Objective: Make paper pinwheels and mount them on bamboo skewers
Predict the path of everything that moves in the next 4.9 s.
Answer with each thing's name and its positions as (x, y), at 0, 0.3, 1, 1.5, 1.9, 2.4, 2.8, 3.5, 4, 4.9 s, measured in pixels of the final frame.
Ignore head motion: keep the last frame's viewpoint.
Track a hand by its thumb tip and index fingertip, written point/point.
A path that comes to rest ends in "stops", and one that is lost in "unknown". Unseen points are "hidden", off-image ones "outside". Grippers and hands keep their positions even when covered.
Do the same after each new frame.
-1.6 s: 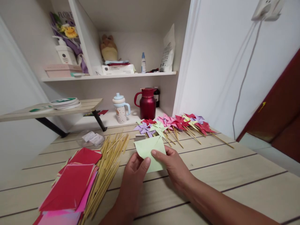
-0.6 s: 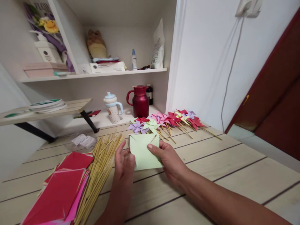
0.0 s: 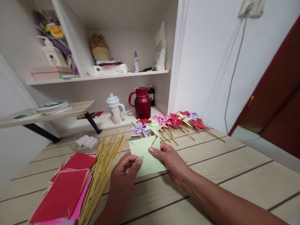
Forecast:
light green paper square: (147, 155) (145, 155) (145, 159) (146, 158) (148, 156) (146, 159) (144, 160) (147, 155) (142, 159) (119, 152)
left hand: (141, 159)/(140, 163) (143, 162)/(142, 166) (142, 162)/(143, 167) (142, 161)/(141, 161) (131, 150)/(133, 146) (144, 159)/(145, 154) (142, 157)/(144, 156) (138, 158)/(142, 151) (136, 155)/(135, 158) (113, 150)/(114, 149)
right hand: (150, 149)/(147, 149) (147, 153)/(146, 153) (147, 152)/(143, 157) (146, 158)/(145, 155) (149, 153)/(145, 147) (147, 157)/(144, 151) (146, 157)/(143, 152) (149, 149)/(146, 148) (146, 151)/(142, 155) (163, 144)/(156, 140)

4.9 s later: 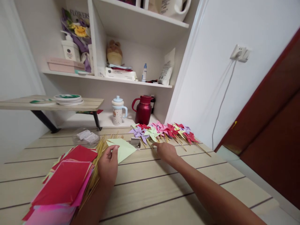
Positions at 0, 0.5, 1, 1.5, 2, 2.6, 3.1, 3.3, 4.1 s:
light green paper square: (122, 150) (125, 151) (124, 151) (122, 151) (130, 154) (142, 155) (147, 153) (151, 151) (147, 156)
left hand: (118, 147)/(118, 147) (119, 148)/(120, 148) (119, 148)/(121, 148) (117, 147)/(118, 148) (125, 151)/(124, 150) (136, 155)/(136, 155) (131, 151)/(133, 142) (135, 155)/(134, 144) (140, 159)/(141, 152)
right hand: (159, 150)/(153, 145) (157, 148)/(151, 140) (157, 149)/(151, 144) (169, 157)/(164, 154) (169, 160)/(166, 160) (146, 143)/(139, 150) (149, 152)/(143, 149) (153, 150)/(147, 146) (149, 155)/(143, 152)

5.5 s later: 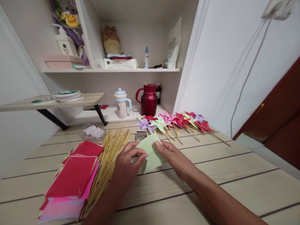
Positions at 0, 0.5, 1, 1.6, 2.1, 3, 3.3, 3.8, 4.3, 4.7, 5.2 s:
light green paper square: (151, 152) (151, 150) (151, 145) (147, 148) (149, 150) (148, 154) (147, 154) (138, 151) (136, 150) (137, 150) (140, 151)
left hand: (145, 154)/(146, 156) (144, 151)/(141, 143) (151, 153)/(147, 147) (147, 150)/(145, 149) (145, 152)/(142, 157) (148, 151)/(148, 155) (147, 151)/(147, 156) (138, 147)/(139, 148) (136, 146)/(138, 146) (137, 146)/(139, 144) (139, 147)/(143, 148)
right hand: (155, 143)/(146, 148) (152, 148)/(150, 149) (154, 143)/(149, 141) (150, 147)/(146, 143) (149, 150)/(148, 148) (147, 152)/(146, 148) (147, 153)/(146, 150) (151, 150)/(154, 137) (147, 158)/(145, 148) (146, 159)/(143, 155) (144, 158)/(145, 157)

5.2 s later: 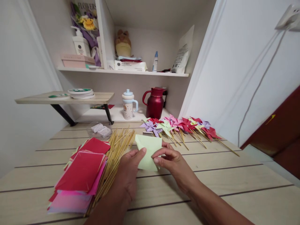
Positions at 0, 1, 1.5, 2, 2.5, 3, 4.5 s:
light green paper square: (149, 152) (151, 149) (152, 149) (152, 150) (152, 150) (158, 153) (158, 154)
left hand: (149, 148)/(151, 149) (152, 148)/(154, 149) (153, 150)/(154, 150) (153, 151)/(155, 151) (152, 151)/(151, 153) (155, 155)/(157, 158) (160, 152)/(157, 151)
right hand: (154, 159)/(154, 158) (155, 155)/(156, 160) (154, 158)/(158, 162) (155, 158)/(160, 162) (159, 151)/(161, 143) (158, 156)/(158, 154) (161, 153)/(157, 150)

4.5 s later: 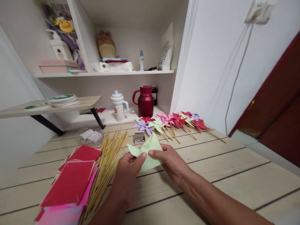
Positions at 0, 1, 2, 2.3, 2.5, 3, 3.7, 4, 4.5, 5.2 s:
light green paper square: (147, 154) (130, 148) (137, 145) (135, 149) (135, 150) (134, 149) (138, 151) (140, 153) (142, 153) (140, 153)
left hand: (148, 152)/(147, 151) (130, 147)/(128, 150) (135, 149)/(137, 149) (133, 148)/(136, 147) (133, 148)/(135, 149) (132, 148)/(133, 148) (137, 149)/(139, 152) (141, 151)/(141, 153) (142, 151)/(142, 152) (139, 150)/(138, 153)
right hand: (149, 153)/(146, 150) (148, 161)/(140, 151) (143, 158)/(142, 162) (155, 149)/(150, 146) (156, 148)/(149, 140) (154, 147)/(151, 140) (148, 154)/(145, 153) (147, 157)/(145, 156) (147, 158)/(146, 157) (149, 153)/(145, 154)

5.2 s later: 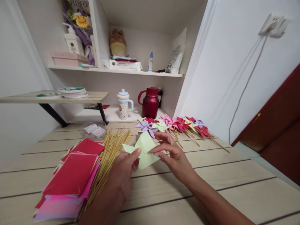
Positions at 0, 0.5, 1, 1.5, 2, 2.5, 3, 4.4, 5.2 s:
light green paper square: (144, 152) (146, 149) (147, 153) (147, 151) (147, 153) (147, 152) (146, 153) (148, 151) (151, 153)
left hand: (144, 148)/(142, 151) (145, 149)/(143, 154) (146, 150)/(144, 154) (148, 151)/(146, 155) (147, 150)/(143, 155) (147, 150)/(146, 156) (148, 151)/(148, 153) (148, 150)/(148, 151) (146, 154)/(152, 155)
right hand: (155, 153)/(151, 153) (151, 156)/(151, 157) (158, 149)/(153, 147) (152, 158)/(152, 159) (158, 150)/(153, 150) (154, 156)/(154, 157) (154, 153)/(155, 155) (157, 147)/(158, 139) (155, 154)/(152, 148)

